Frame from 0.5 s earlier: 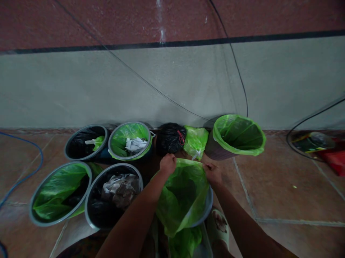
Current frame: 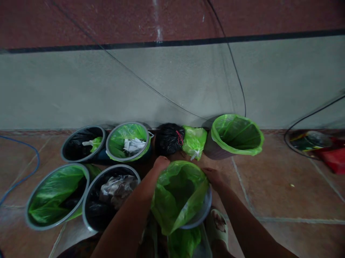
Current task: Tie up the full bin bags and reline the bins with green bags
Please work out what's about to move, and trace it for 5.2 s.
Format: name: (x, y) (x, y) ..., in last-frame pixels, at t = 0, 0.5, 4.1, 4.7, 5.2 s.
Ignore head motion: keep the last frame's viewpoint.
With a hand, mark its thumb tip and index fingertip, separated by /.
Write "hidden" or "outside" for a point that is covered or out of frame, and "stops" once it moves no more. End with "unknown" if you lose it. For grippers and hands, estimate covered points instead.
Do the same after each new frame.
left hand: (167, 163)/(170, 165) (164, 168)/(162, 169) (176, 228)/(171, 221) (166, 218)/(167, 219) (161, 210)/(155, 206)
right hand: (199, 168)/(198, 171) (203, 171)/(205, 173) (200, 225)/(201, 222) (199, 220)/(200, 221) (190, 186)/(187, 179)

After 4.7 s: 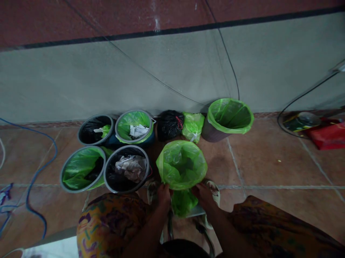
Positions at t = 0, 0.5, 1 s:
left hand: (169, 184)/(170, 185) (165, 178)/(160, 177) (160, 172)/(164, 171)
right hand: (195, 184)/(196, 185) (187, 157)/(185, 153) (163, 155)/(163, 159)

